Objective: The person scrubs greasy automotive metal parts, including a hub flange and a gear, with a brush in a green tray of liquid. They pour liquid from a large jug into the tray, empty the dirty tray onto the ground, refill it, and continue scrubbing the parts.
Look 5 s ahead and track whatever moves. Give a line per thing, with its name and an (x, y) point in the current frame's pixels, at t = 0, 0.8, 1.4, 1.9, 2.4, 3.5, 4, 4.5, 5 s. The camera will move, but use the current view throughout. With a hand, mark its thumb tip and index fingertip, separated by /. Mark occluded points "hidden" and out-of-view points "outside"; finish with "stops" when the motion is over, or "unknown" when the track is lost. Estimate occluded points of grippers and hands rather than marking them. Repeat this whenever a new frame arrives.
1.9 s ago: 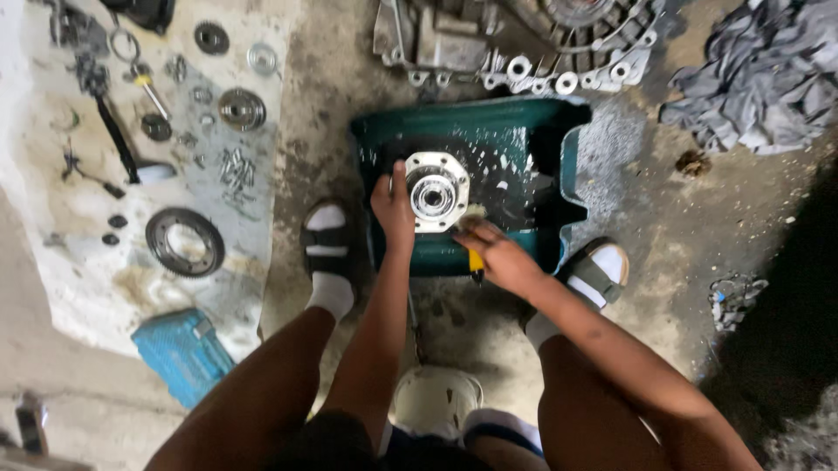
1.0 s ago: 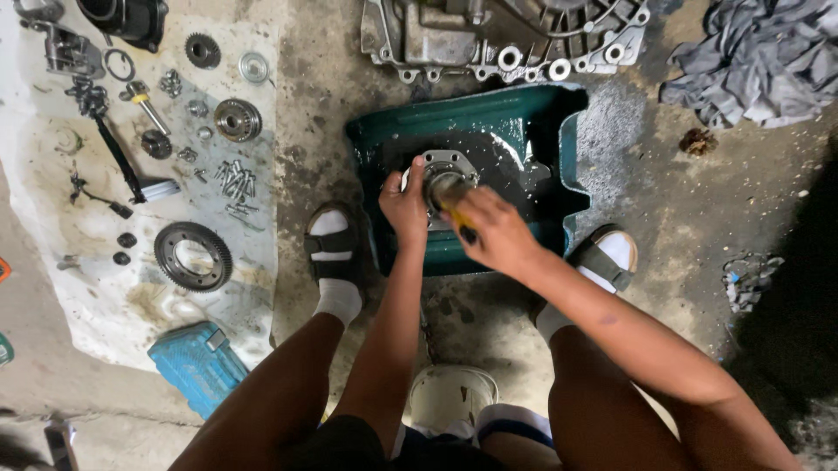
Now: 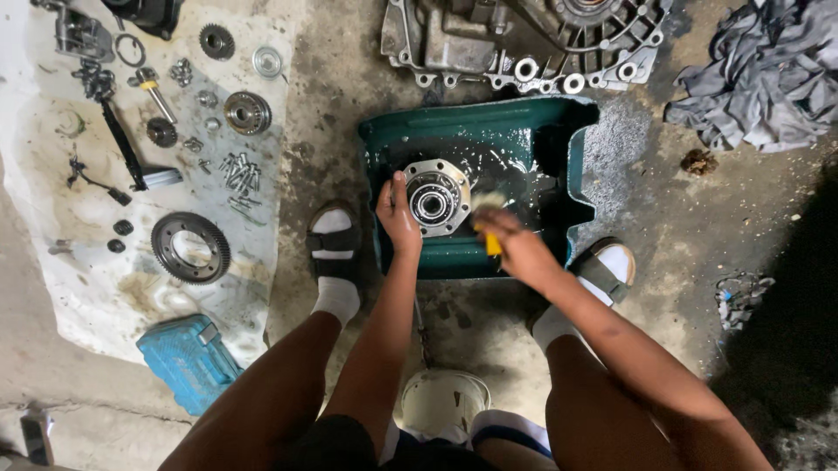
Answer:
metal differential with hub flange: (435, 199) (435, 200) (455, 196) (457, 196) (461, 202) (436, 192) (436, 194) (436, 181) (424, 179)
yellow-handled brush: (491, 229) (485, 197) (524, 202) (533, 172) (507, 178) (520, 216) (494, 225) (509, 226) (499, 228)
left hand: (398, 172)/(410, 184) (403, 163)/(408, 193) (430, 166)/(432, 186) (430, 162)/(431, 187) (437, 166)/(441, 169) (404, 156)/(411, 180) (431, 161)/(415, 149) (461, 216)/(424, 145) (413, 224)/(436, 156)
right hand: (503, 250)/(471, 220) (473, 199)/(471, 180) (513, 207)/(514, 195) (521, 178)/(523, 154) (505, 195)/(487, 176) (518, 229)/(512, 206) (508, 251)/(479, 220) (510, 247)/(495, 218) (496, 241)/(486, 216)

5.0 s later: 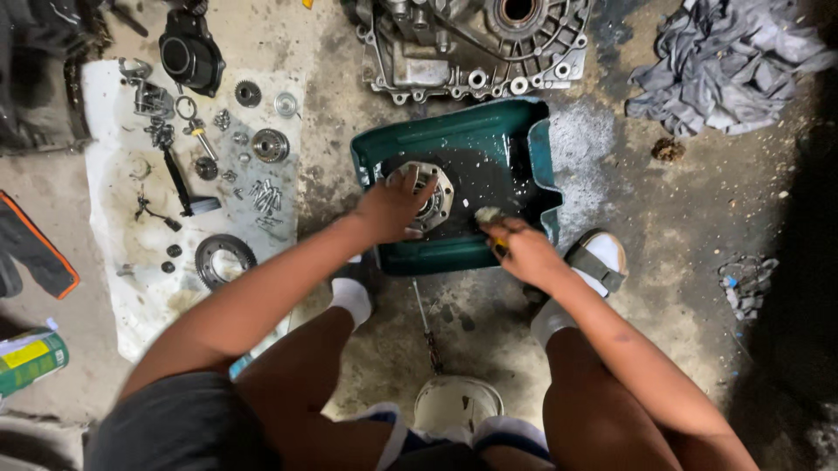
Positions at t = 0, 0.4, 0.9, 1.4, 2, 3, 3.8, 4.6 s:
metal differential with hub flange: (424, 196) (433, 198) (446, 202) (468, 202) (450, 198) (441, 195) stops
yellow-handled brush: (496, 235) (509, 237) (506, 232) (521, 230) (502, 214) (486, 216) (515, 207) (518, 225)
left hand: (417, 238)/(433, 175) (439, 228)/(438, 182) (446, 234)/(448, 192) (476, 208)/(451, 178) (432, 199)/(429, 178) (454, 213)/(440, 171) (463, 219)/(426, 166) (447, 239)/(440, 182)
right hand: (495, 248)/(483, 226) (508, 251)/(499, 230) (508, 243)/(497, 226) (516, 234)/(512, 218) (512, 234)/(489, 202) (491, 218)/(476, 208) (511, 221)/(501, 207) (518, 242)/(509, 227)

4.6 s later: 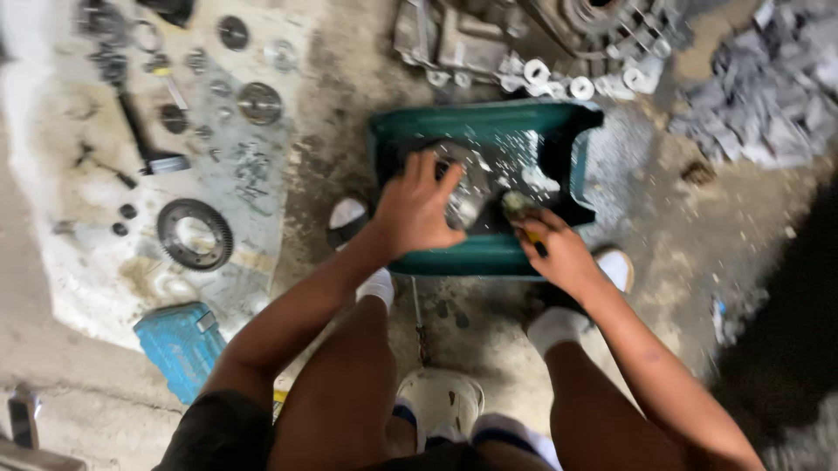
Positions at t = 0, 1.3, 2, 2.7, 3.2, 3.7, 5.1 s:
metal differential with hub flange: (458, 183) (287, 182) (225, 95) stops
yellow-handled brush: (526, 224) (525, 229) (524, 229) (522, 233) (520, 235) (529, 219) (446, 203)
left hand: (454, 233)/(456, 171) (319, 205)/(268, 160) (259, 124)/(199, 72) (273, 133)/(221, 71) (270, 138)/(219, 75) (284, 116)/(210, 66) (447, 228)/(438, 201)
right hand: (524, 241)/(516, 224) (525, 245)/(512, 225) (525, 247)/(514, 226) (522, 250)/(510, 229) (520, 255)/(511, 235) (523, 220)/(520, 209) (564, 208)/(579, 165)

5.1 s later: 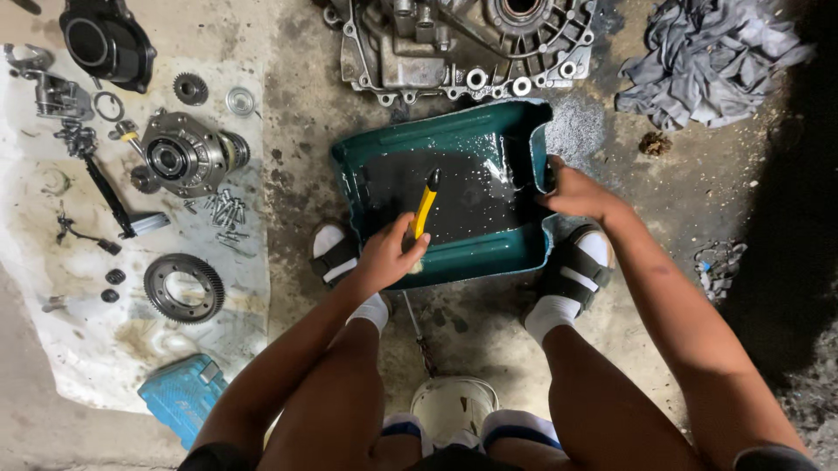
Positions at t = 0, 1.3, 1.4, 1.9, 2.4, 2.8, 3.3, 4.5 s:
yellow-handled brush: (423, 216) (455, 219) (478, 248) (418, 227) (411, 167) (412, 165) (415, 157) (805, 277)
green plastic tray (cut jug): (445, 192) (549, 145) (590, 138) (731, 212) (808, 269) outside outside (777, 245)
left hand: (428, 239)/(415, 215) (444, 290)/(434, 221) (466, 320)/(452, 250) (413, 299)/(391, 239) (412, 220)/(388, 168) (411, 219)/(386, 171) (416, 212)/(389, 159) (820, 296)/(792, 260)
right hand: (537, 200)/(545, 156) (664, 231)/(656, 182) (691, 241)/(685, 190) (754, 336)/(782, 301) (824, 385)/outside (826, 390)/(818, 395) (808, 397)/outside (770, 362)/(784, 347)

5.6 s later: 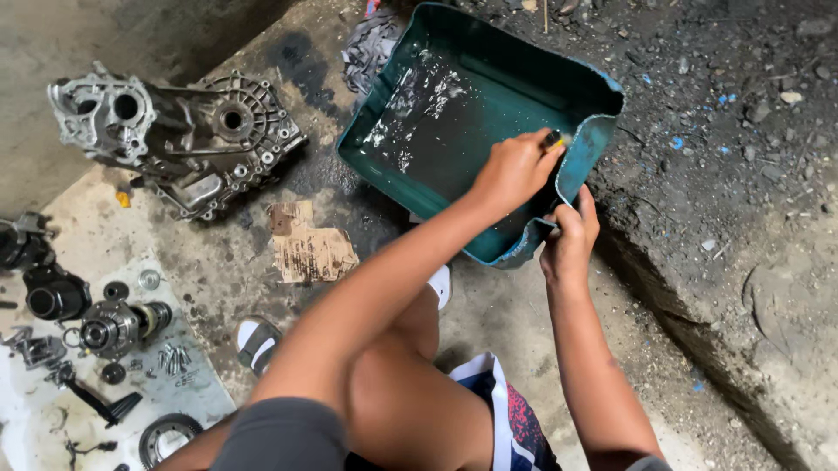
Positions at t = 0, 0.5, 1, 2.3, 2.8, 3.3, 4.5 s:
yellow-handled brush: (554, 141) (489, 170) (348, 166) (315, 263) (315, 270) (303, 279) (193, 304)
green plastic tray (cut jug): (478, 131) (515, 126) (737, 110) hidden hidden outside (501, 92)
left hand: (558, 147)/(545, 141) (493, 172)/(474, 172) (358, 165)/(357, 157) (321, 259)/(323, 256) (322, 266)/(323, 264) (307, 273)/(308, 270) (208, 300)/(205, 293)
right hand: (559, 211)/(562, 178) (591, 206)/(603, 180) (827, 194)/(834, 194) unknown

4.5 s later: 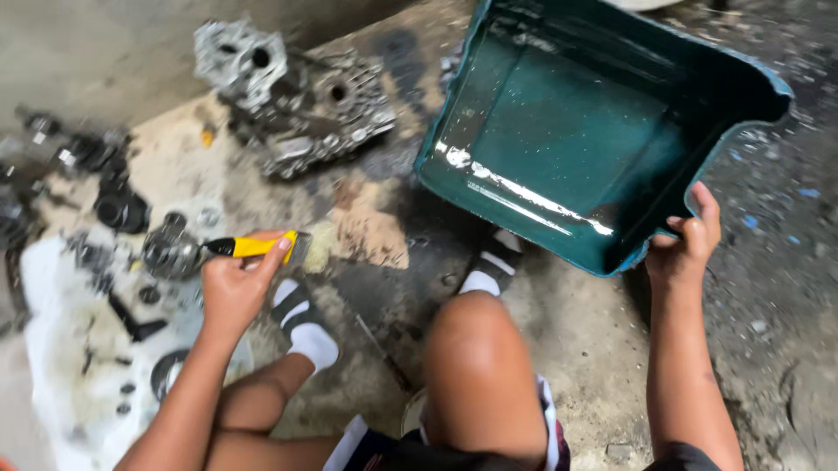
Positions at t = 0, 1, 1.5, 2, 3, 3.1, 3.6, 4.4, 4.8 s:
yellow-handled brush: (268, 246) (434, 156) (388, 254) (383, 258) (365, 269) (356, 272) (307, 268) (335, 280) (376, 261)
green plastic tray (cut jug): (589, 131) outside outside outside outside outside (596, 61) (370, 239) (369, 232)
left hand: (283, 246)/(280, 239) (456, 145)/(457, 149) (400, 238)/(408, 239) (396, 241)/(404, 241) (377, 255)/(384, 255) (370, 259)/(377, 258) (319, 248)/(330, 247) (328, 255)/(346, 273) (381, 240)/(380, 237)
right hand: (684, 221)/(689, 186) outside (602, 48)/outside (576, 83)/(616, 31) (585, 98)/(651, 59) (606, 98)/(695, 68) (624, 175)/(619, 175) (440, 224)/(441, 219) (489, 211)/(489, 196)

